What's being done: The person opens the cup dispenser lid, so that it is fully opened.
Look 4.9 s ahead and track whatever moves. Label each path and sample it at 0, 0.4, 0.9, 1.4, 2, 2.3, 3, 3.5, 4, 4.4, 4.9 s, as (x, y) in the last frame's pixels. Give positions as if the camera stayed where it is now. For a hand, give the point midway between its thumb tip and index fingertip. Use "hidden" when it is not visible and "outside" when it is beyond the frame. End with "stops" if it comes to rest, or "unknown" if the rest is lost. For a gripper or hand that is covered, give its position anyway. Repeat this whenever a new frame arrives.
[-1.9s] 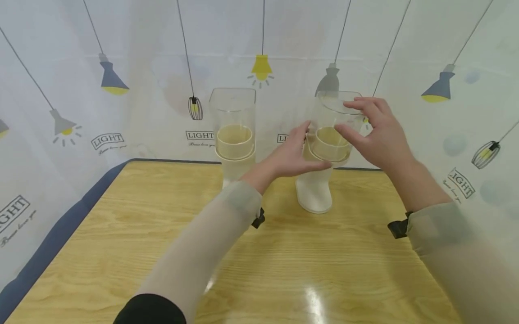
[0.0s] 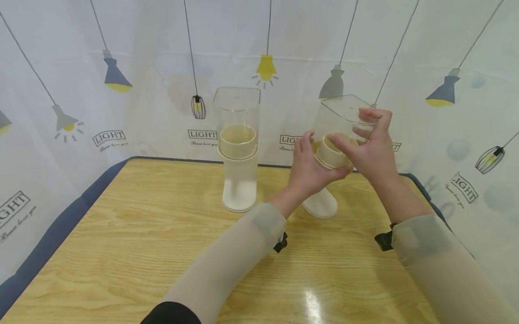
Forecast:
clear plastic dispenser lid: (342, 125) (341, 126) (339, 126) (336, 124) (340, 125) (341, 122) (399, 115) (426, 142) (419, 170) (396, 180) (389, 181)
right hand: (342, 125) (342, 120) (342, 120) (340, 119) (347, 116) (345, 117) (408, 103) (437, 129) (420, 156) (401, 169) (394, 168)

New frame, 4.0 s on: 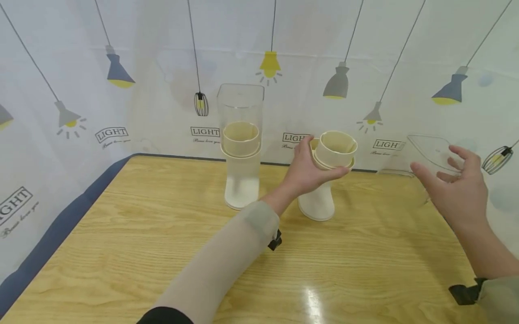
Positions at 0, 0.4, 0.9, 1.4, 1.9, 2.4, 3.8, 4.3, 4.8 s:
clear plastic dispenser lid: (426, 169) (402, 180) (394, 180) (393, 177) (392, 177) (397, 178) stops
left hand: (326, 152) (325, 150) (326, 151) (328, 150) (328, 150) (322, 149) (239, 164) (223, 143) (236, 132)
right hand: (425, 155) (406, 168) (399, 167) (397, 164) (397, 163) (414, 152) (303, 144) (272, 119) (250, 112)

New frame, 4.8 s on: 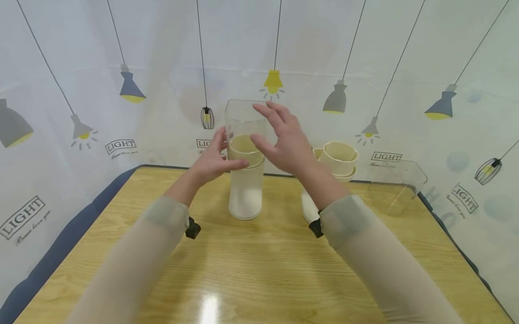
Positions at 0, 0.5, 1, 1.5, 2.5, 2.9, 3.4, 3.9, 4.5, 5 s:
left hand: (241, 143) (244, 147) (245, 152) stops

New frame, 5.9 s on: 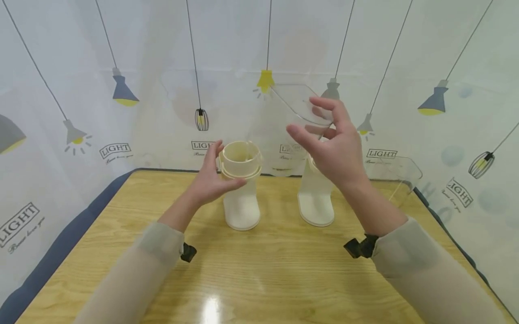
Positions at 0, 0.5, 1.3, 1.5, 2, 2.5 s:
clear plastic dispenser lid: (288, 128) (304, 150) (369, 206) (385, 211) (413, 213) (415, 214)
right hand: (298, 116) (312, 142) (368, 196) (387, 199) (418, 198) (421, 199)

